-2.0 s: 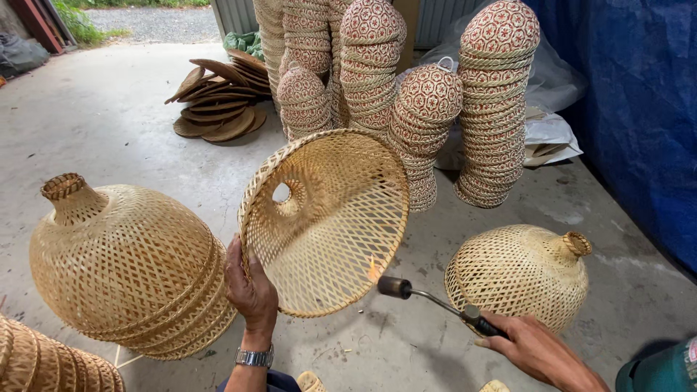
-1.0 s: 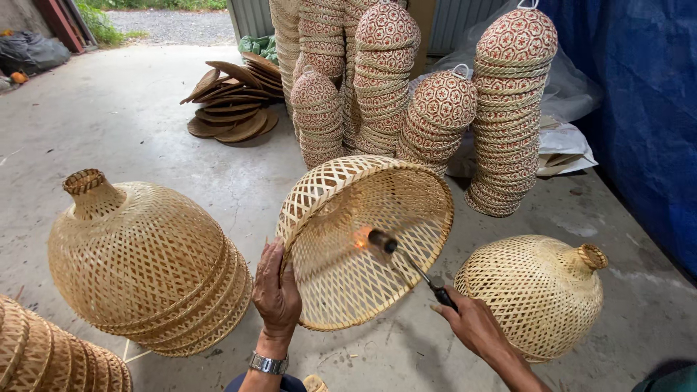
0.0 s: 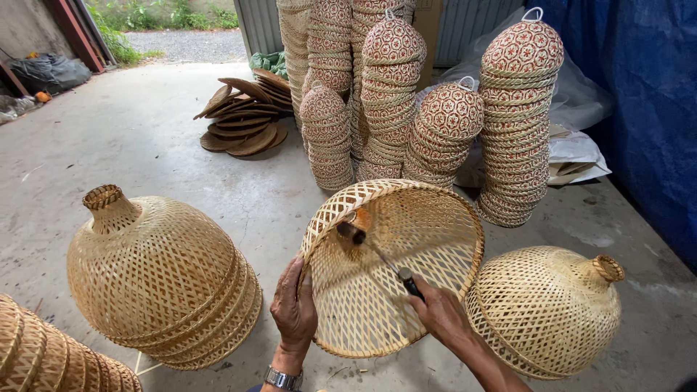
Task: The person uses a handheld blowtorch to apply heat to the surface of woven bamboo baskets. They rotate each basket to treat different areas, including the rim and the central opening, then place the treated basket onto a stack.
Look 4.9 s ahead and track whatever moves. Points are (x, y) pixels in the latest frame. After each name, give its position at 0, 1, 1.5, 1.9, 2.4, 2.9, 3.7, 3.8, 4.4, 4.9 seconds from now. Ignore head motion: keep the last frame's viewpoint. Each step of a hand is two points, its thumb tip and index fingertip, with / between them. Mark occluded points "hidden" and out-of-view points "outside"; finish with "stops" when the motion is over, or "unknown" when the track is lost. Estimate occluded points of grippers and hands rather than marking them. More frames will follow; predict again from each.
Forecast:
handheld gas blowtorch: (384, 259) (397, 250) (392, 292) (417, 328) (391, 296) (362, 287) (408, 257) (401, 245) (357, 253) (415, 237)
woven bamboo dome basket: (390, 268) (389, 268) (389, 246) (368, 235) (373, 247) (375, 255) (353, 258) (350, 257) (355, 266) (346, 267)
left hand: (305, 277)/(301, 260) (303, 278)/(296, 260) (291, 269)/(282, 253) (278, 266)/(268, 253) (280, 273)/(274, 258) (271, 272)/(262, 254) (271, 271)/(257, 255) (271, 271)/(259, 256) (279, 275)/(267, 259) (277, 272)/(264, 258)
right hand: (410, 297)/(414, 277) (412, 291)/(413, 281) (427, 333)/(422, 324) (457, 367)/(458, 351) (420, 334)/(420, 313) (398, 329)/(394, 311) (418, 301)/(428, 288) (417, 295)/(426, 279) (382, 294)/(386, 282) (438, 282)/(440, 273)

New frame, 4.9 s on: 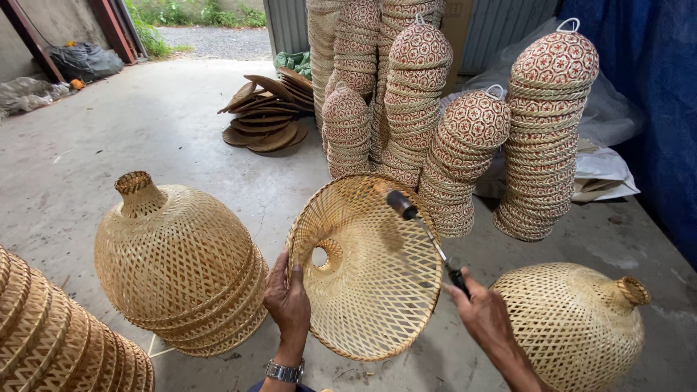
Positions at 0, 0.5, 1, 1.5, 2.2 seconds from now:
handheld gas blowtorch: (433, 242) (419, 292) (437, 278) (425, 278) (454, 299)
woven bamboo dome basket: (364, 266) (366, 257) (364, 264) (394, 334) (449, 369)
left hand: (296, 265)/(284, 252) (302, 268)/(291, 251) (302, 270)/(293, 253) (391, 350)/(394, 328) (413, 370)/(415, 359)
right hand: (456, 288)/(457, 279) (441, 327)/(447, 319) (462, 330)/(469, 315) (428, 331)/(427, 332) (446, 358)/(451, 362)

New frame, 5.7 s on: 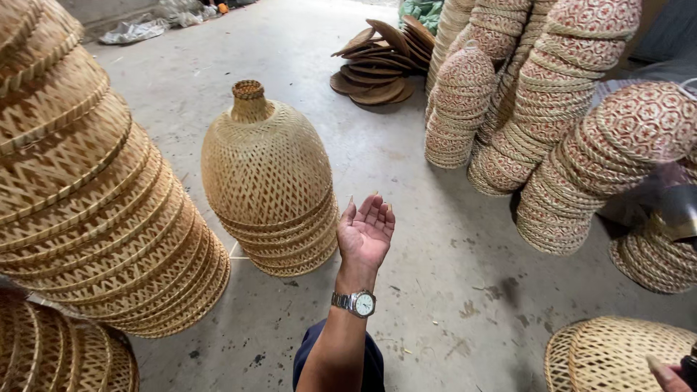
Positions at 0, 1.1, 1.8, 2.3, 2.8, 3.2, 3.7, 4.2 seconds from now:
handheld gas blowtorch: (686, 283) hidden hidden outside outside outside outside outside
woven bamboo dome basket: (623, 357) (623, 357) (623, 357) (623, 357) (649, 390) outside (640, 391) (659, 338)
right hand: (634, 336)/(643, 345) (657, 358)/(666, 367) (689, 388)/outside outside outside outside outside outside

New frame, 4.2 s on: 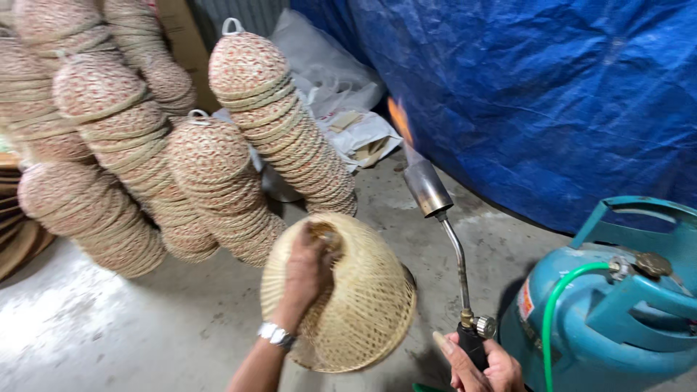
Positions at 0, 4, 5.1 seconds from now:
handheld gas blowtorch: (461, 267) (350, 298) (254, 321)
woven bamboo dome basket: (338, 292) outside outside
left hand: (336, 255)/(328, 241) outside outside
right hand: (447, 345)/(450, 346) (395, 345)/(396, 339) (297, 352)/(319, 367)

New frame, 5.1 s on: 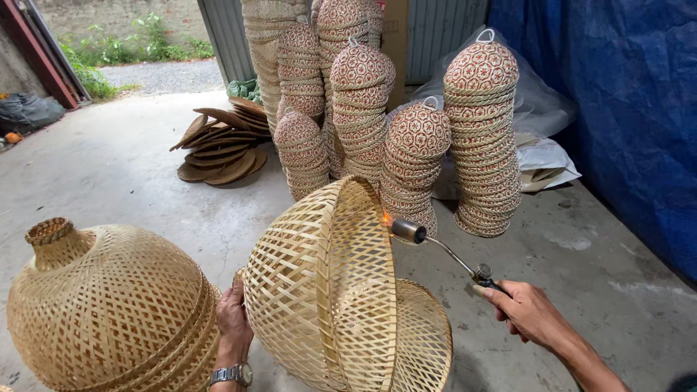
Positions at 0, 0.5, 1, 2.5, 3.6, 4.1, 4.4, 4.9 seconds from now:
handheld gas blowtorch: (452, 255) (453, 238) (448, 215) (455, 295) (388, 243) (453, 189) (474, 180) (486, 192)
woven bamboo dome basket: (320, 285) (316, 283) (307, 276) (258, 234) (308, 258) (323, 262) (360, 287) (395, 297)
left hand: (236, 281)/(247, 278) (231, 280)/(240, 278) (216, 281)/(227, 283) (182, 306)/(198, 291) (217, 324)/(238, 312) (231, 315)/(250, 306) (241, 303)/(256, 296) (288, 294)/(285, 274)
right hand: (485, 289)/(495, 310) (489, 274)/(497, 296) (492, 254)/(495, 275) (512, 322)/(522, 334) (428, 274)/(431, 272) (444, 251)/(447, 258) (465, 246)/(467, 250) (501, 252)/(508, 261)

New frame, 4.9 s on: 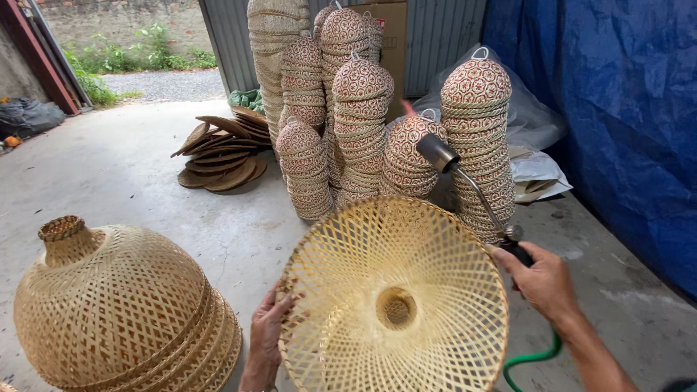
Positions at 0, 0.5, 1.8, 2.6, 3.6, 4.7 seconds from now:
handheld gas blowtorch: (480, 198) (516, 252) (457, 237) (369, 249) (342, 252) (376, 263)
woven bamboo dome basket: (393, 299) (330, 288) (264, 239) (282, 248) (324, 259) (315, 254)
left hand: (288, 297)/(286, 278) (222, 301)/(217, 283) (177, 299)/(149, 286) (202, 310)/(178, 297) (243, 308)/(223, 289) (225, 308)/(206, 293)
right hand: (495, 256)/(502, 265) (562, 311)/(565, 310) (499, 290)/(502, 271) (402, 285)/(406, 276) (370, 285)/(379, 286) (406, 291)/(413, 297)

